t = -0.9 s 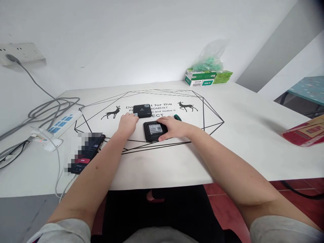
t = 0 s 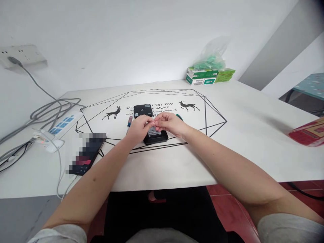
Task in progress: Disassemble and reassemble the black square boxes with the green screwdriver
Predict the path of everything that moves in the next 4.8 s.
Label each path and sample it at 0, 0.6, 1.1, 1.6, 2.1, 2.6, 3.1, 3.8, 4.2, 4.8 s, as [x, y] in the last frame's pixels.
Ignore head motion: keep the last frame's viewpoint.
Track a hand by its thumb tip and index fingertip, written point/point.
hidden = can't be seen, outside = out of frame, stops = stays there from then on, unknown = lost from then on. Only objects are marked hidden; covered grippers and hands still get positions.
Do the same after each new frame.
green-handled screwdriver: [180, 118] [180, 118] [180, 118] [180, 118] [177, 116] [172, 107] [169, 110] [171, 112] [169, 111] [168, 112]
left hand: [153, 123]/[153, 125] [143, 123]/[144, 127] [144, 125]/[145, 129] [145, 126]/[145, 129] [155, 144]/[154, 125] [159, 152]/[154, 123] [157, 152]/[151, 122] stops
right hand: [153, 124]/[155, 122] [160, 125]/[160, 127] [161, 126]/[159, 127] [162, 124]/[158, 126] [177, 122]/[175, 113] [171, 107]/[173, 93] [162, 114]/[165, 100] [168, 108]/[173, 102] [174, 105]/[167, 101] [170, 107]/[170, 103]

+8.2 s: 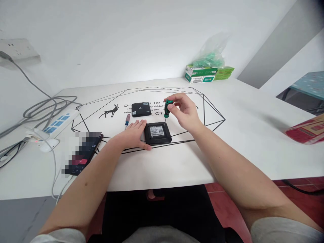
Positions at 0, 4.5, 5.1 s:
green-handled screwdriver: [167, 111] [149, 123] [148, 124]
right hand: [167, 105]/[168, 101] [153, 120]/[145, 117] [155, 117]/[144, 112]

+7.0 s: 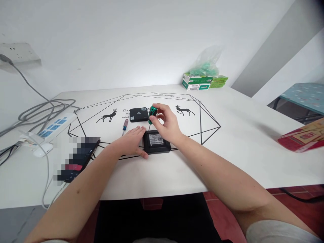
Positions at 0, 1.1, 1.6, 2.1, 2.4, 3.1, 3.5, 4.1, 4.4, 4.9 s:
right hand: [152, 117]/[151, 106] [151, 117]/[151, 106] [153, 116]/[145, 109] [152, 114]/[149, 109] [149, 118]/[152, 112] [150, 116]/[146, 107] [153, 112]/[152, 108] [148, 118]/[144, 110] [152, 114]/[146, 109] [148, 118]/[148, 111]

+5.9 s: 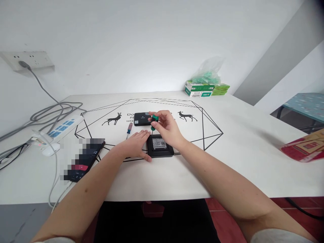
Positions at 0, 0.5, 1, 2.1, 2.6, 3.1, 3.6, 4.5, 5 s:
black square box: [160, 145] [160, 145] [160, 146] [160, 146] [160, 145] [161, 145] [150, 131] [162, 128] [163, 118]
green-handled screwdriver: [154, 124] [153, 124] [152, 123] [153, 122] [170, 114] [172, 122] [175, 129] hidden hidden
left hand: [154, 162]/[151, 132] [154, 162]/[152, 131] [154, 163]/[151, 133] [153, 162]/[150, 132] [157, 163]/[154, 133] [162, 159]/[165, 135] [153, 130]/[147, 116] [146, 134]/[141, 123] [144, 130]/[138, 121]
right hand: [153, 123]/[154, 117] [153, 124]/[149, 115] [156, 120]/[151, 114] [154, 122]/[150, 112] [168, 113]/[168, 104] [169, 131]/[170, 128] [150, 138]/[146, 117] [165, 137]/[157, 124] [165, 123]/[165, 118]

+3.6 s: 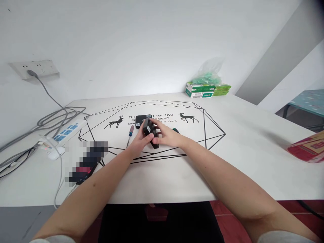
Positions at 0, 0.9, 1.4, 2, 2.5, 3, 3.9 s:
black square box: [151, 133] [163, 130] [164, 120] [161, 120] stops
left hand: [154, 133]/[148, 118] [148, 136]/[142, 125] [145, 132]/[139, 123] [140, 132]/[142, 124] [145, 127]/[147, 118] unknown
right hand: [151, 140]/[147, 120] [167, 139]/[158, 126] [166, 125]/[166, 120] [164, 125]/[163, 120] [165, 124]/[163, 120] [165, 124]/[163, 121] [165, 124]/[162, 124]

